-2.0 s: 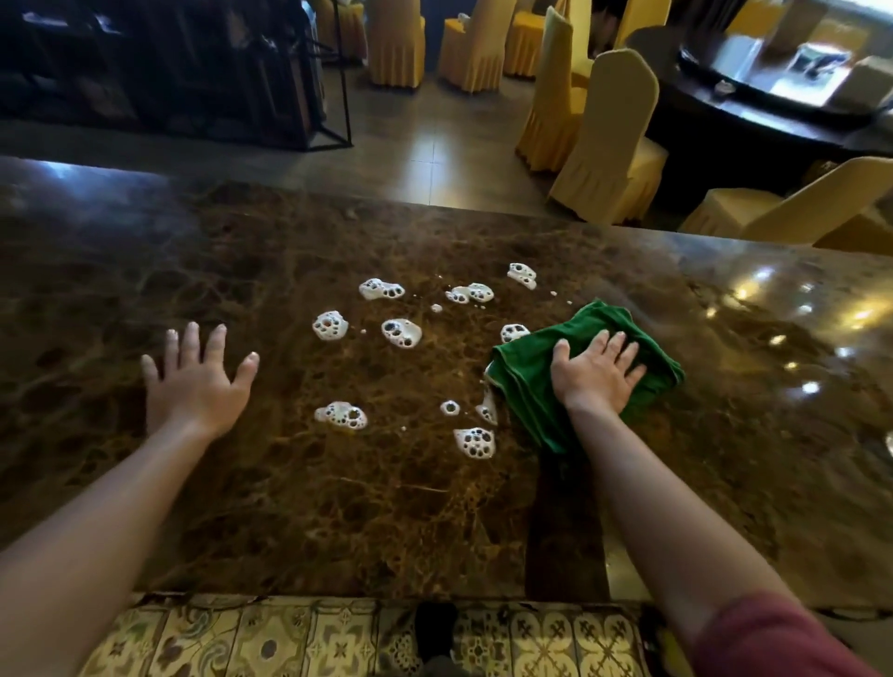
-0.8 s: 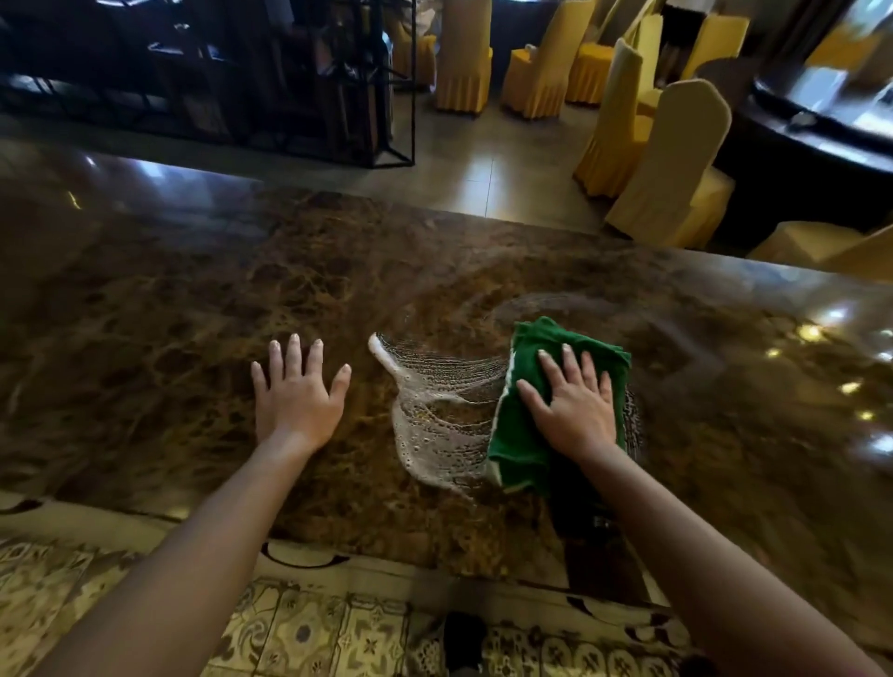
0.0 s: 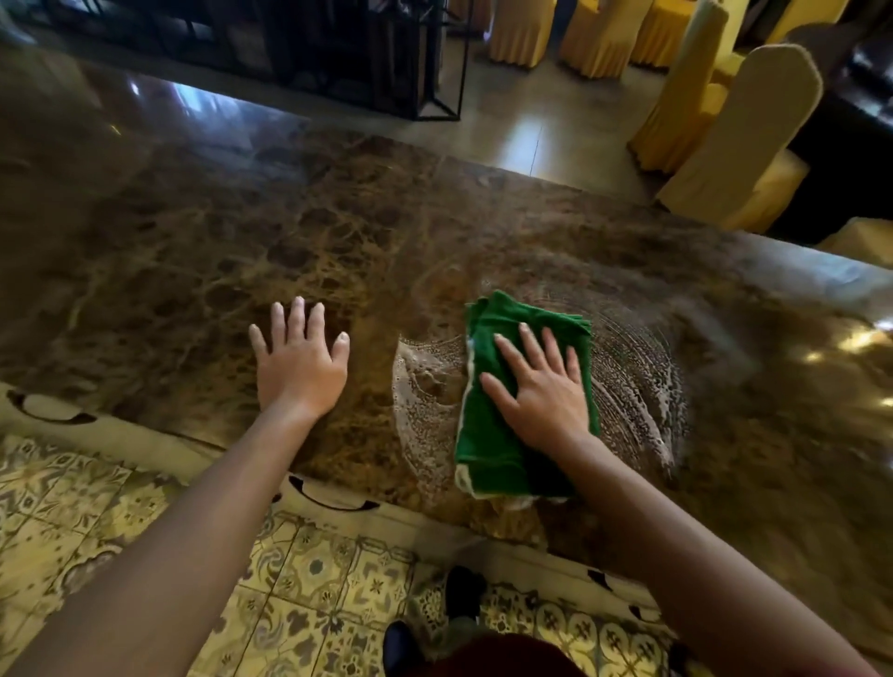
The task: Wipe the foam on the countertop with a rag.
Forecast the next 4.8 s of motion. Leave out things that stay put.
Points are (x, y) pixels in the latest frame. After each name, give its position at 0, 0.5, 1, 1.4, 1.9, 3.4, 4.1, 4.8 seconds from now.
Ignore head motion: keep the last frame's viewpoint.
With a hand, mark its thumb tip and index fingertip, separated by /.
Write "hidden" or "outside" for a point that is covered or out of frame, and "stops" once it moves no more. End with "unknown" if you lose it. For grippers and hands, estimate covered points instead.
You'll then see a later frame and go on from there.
green rag: (525, 396) (412, 376) (460, 357) (556, 392) (461, 440) (553, 305) (567, 333) (573, 437)
left hand: (339, 330)/(313, 302) (314, 317)/(297, 301) (322, 314)/(308, 297) (342, 326)/(313, 303) (327, 330)/(308, 307) (345, 335)/(327, 310) stops
right hand: (485, 375)/(500, 334) (369, 364)/(388, 325) (411, 339)/(440, 306) (516, 366)/(541, 332) (414, 440)/(426, 384) (515, 293)/(540, 273) (527, 323)/(552, 298) (542, 413)/(565, 371)

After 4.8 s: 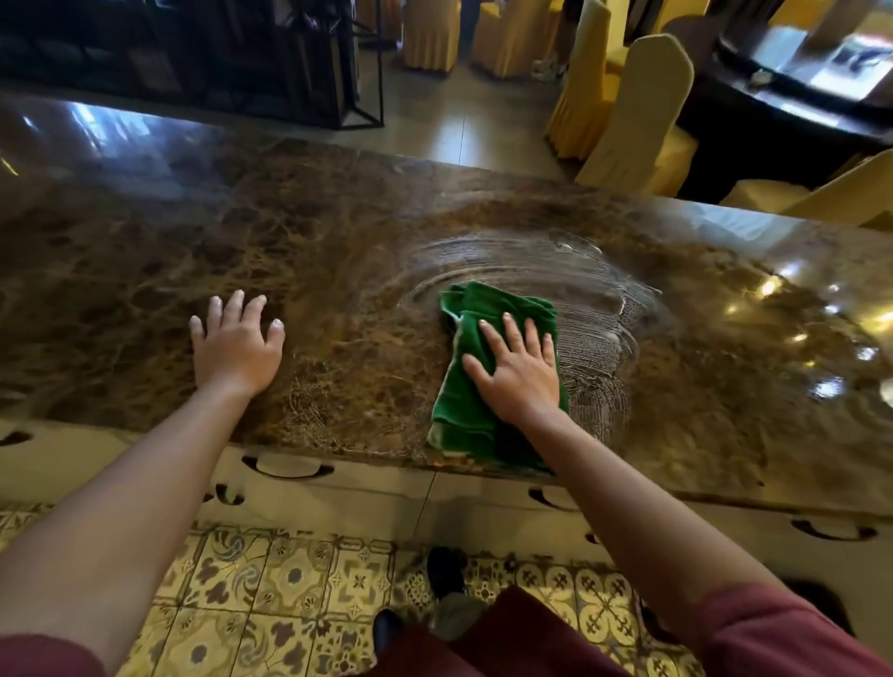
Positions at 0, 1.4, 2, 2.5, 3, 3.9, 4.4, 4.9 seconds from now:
green rag: (497, 374) (568, 319) (731, 310) (663, 384) (639, 277) (617, 330) (554, 349) (409, 301)
left hand: (274, 320)/(257, 299) (513, 285)/(520, 285) (642, 306)/(650, 297) (399, 270)/(385, 259) (342, 282)/(310, 270) (336, 281)/(308, 270) stops
right hand: (466, 356)/(483, 320) (611, 322)/(604, 289) (760, 284)/(772, 268) (632, 345)/(652, 338) (602, 249)/(628, 245) (573, 300)/(597, 284) (515, 330)/(528, 299) (368, 306)/(358, 280)

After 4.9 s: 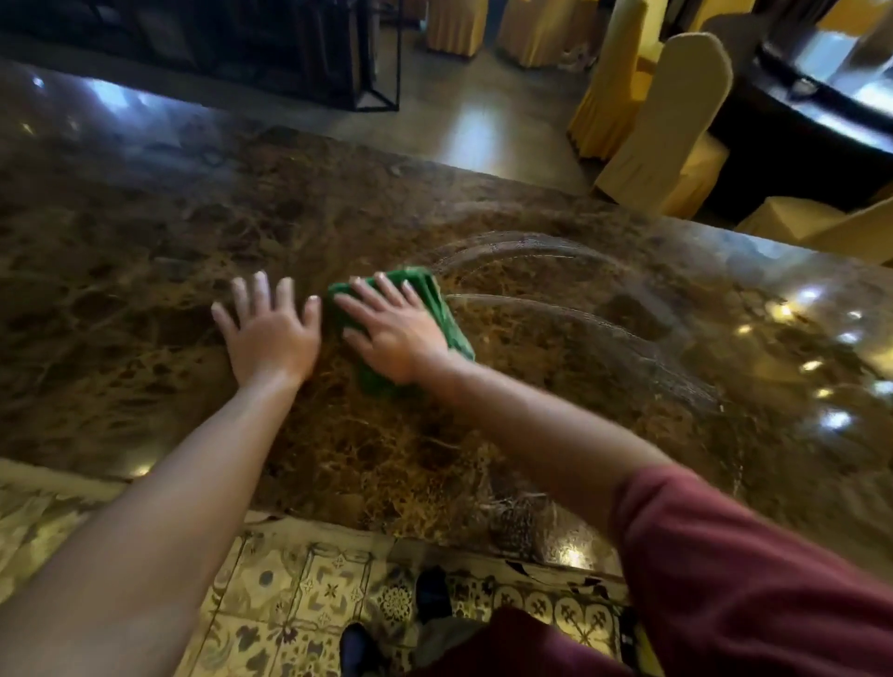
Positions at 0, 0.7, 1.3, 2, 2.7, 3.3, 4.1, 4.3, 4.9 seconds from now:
green rag: (399, 327) (644, 357) (664, 285) (359, 360) (671, 414) (789, 407) (584, 224) (535, 212) (366, 249)
left hand: (313, 297)/(289, 280) (345, 295)/(319, 277) (324, 274)/(286, 257) (253, 274)/(236, 273) (408, 298)/(402, 281) (478, 314)/(467, 280) (481, 311)/(468, 277) (480, 314)/(468, 279) (278, 316)/(252, 291)
right hand: (350, 330)/(344, 296) (602, 333)/(627, 313) (632, 261)/(656, 253) (305, 378)/(283, 336) (727, 405)/(715, 385) (747, 362)/(797, 369) (561, 208)/(584, 197) (512, 200)/(534, 184) (331, 247)/(334, 217)

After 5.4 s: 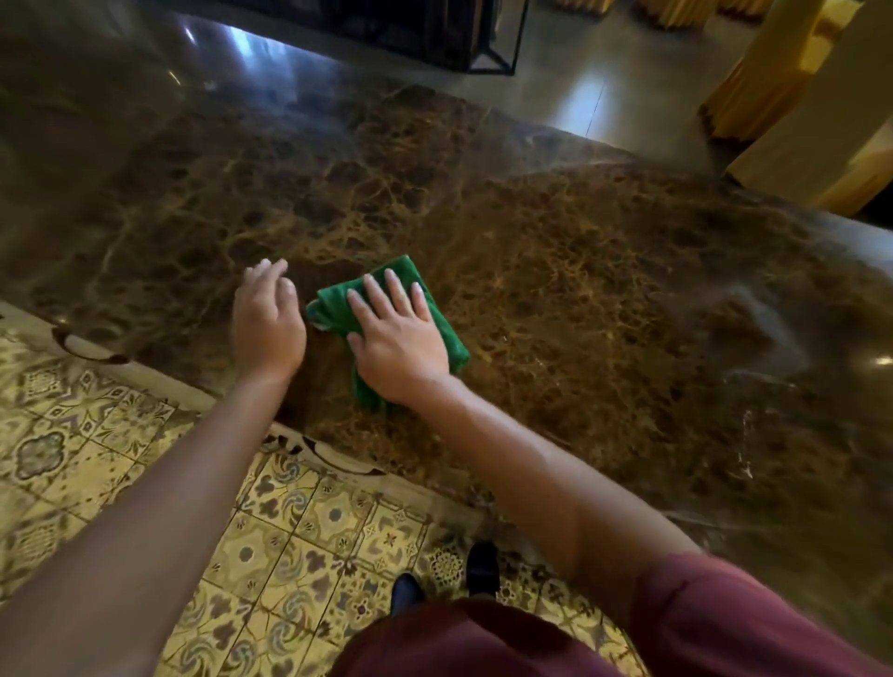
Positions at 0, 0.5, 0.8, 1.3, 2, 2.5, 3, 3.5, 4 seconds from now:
green rag: (391, 332) (557, 383) (715, 458) (809, 507) (884, 450) (705, 374) (826, 506) (841, 584) (804, 560)
left hand: (286, 282)/(285, 270) (375, 321)/(362, 298) (490, 326)/(478, 297) (575, 349)/(553, 314) (570, 350)/(551, 315) (563, 337)/(553, 319) (592, 351)/(555, 312) stops
right hand: (351, 330)/(357, 288) (522, 368)/(542, 326) (679, 430)/(708, 396) (835, 481)/(830, 453) (873, 421)/outside (673, 357)/(678, 316) (796, 466)/(807, 424) (789, 550)/(801, 493) (756, 513)/(784, 474)

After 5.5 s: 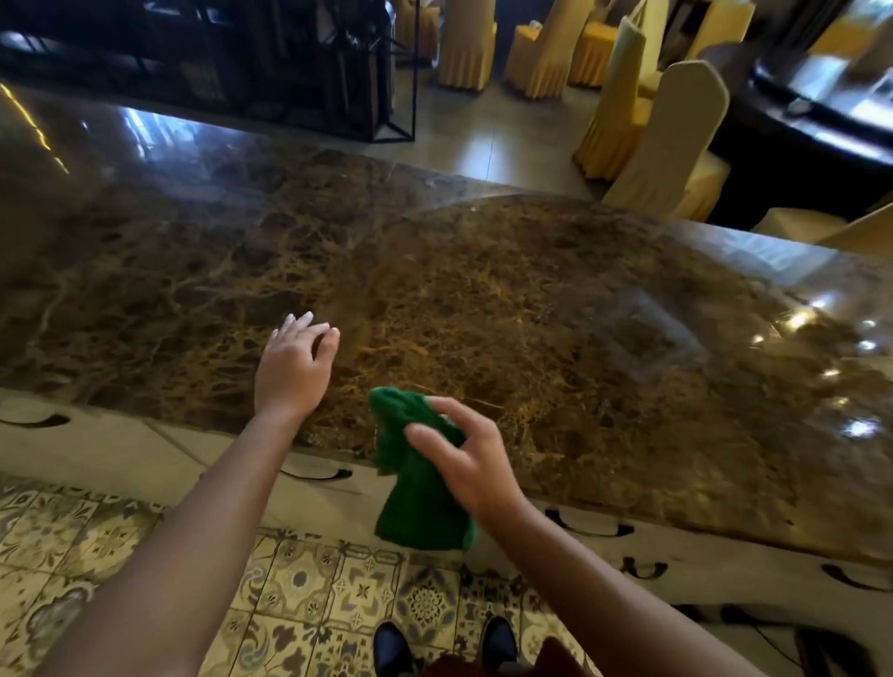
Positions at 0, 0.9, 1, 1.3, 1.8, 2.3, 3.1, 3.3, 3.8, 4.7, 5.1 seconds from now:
green rag: (421, 468) (605, 328) (625, 321) (679, 353) (744, 433) (855, 421) (888, 363) outside (870, 392) (777, 364) (788, 360)
left hand: (330, 334)/(324, 329) (578, 280)/(601, 296) (579, 262)/(604, 274) (601, 252)/(619, 261) (827, 369)/(829, 371) outside (884, 269)/(887, 291) outside/(889, 308) (824, 325)/(840, 338) (748, 313)/(740, 295) (777, 354)/(762, 328)
right hand: (412, 431)/(409, 406) (673, 288)/(646, 283) (711, 286)/(684, 291) (783, 291)/(761, 306) (778, 443)/(720, 360) (865, 441)/(836, 413) outside outside outside (850, 341)/(858, 338) (841, 364)/(865, 404)

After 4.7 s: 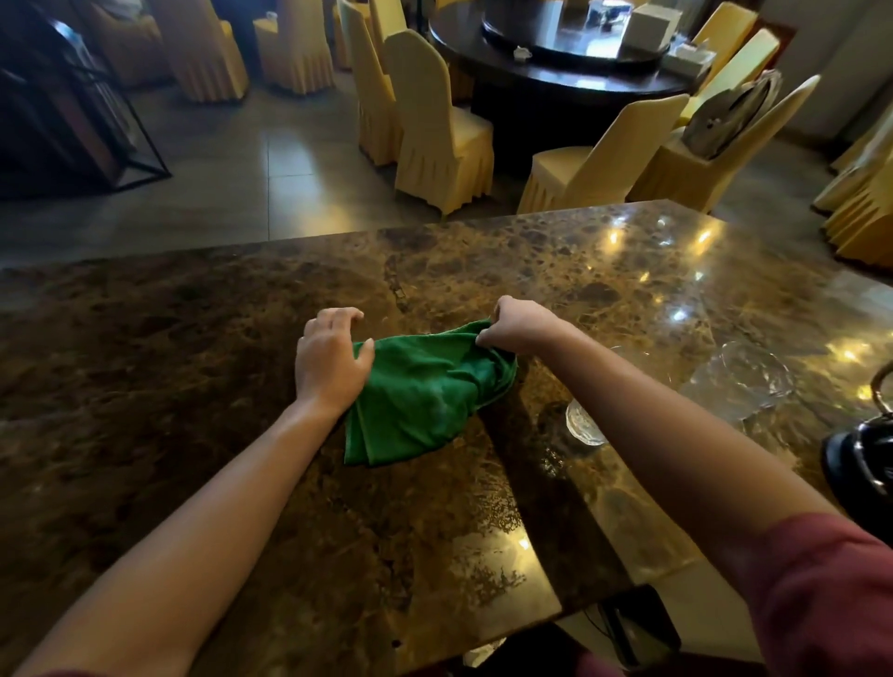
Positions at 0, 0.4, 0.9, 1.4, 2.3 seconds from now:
green rag: (423, 391) (423, 388) (419, 398) (413, 398) (410, 403)
left hand: (371, 345)/(360, 325) (414, 383)/(402, 352) (415, 382)/(398, 348) (413, 382)/(397, 349) (390, 379)/(371, 334)
right hand: (480, 340)/(499, 326) (466, 377)/(498, 414) (476, 392)/(489, 421) (469, 352)/(474, 366) (434, 362)/(465, 325)

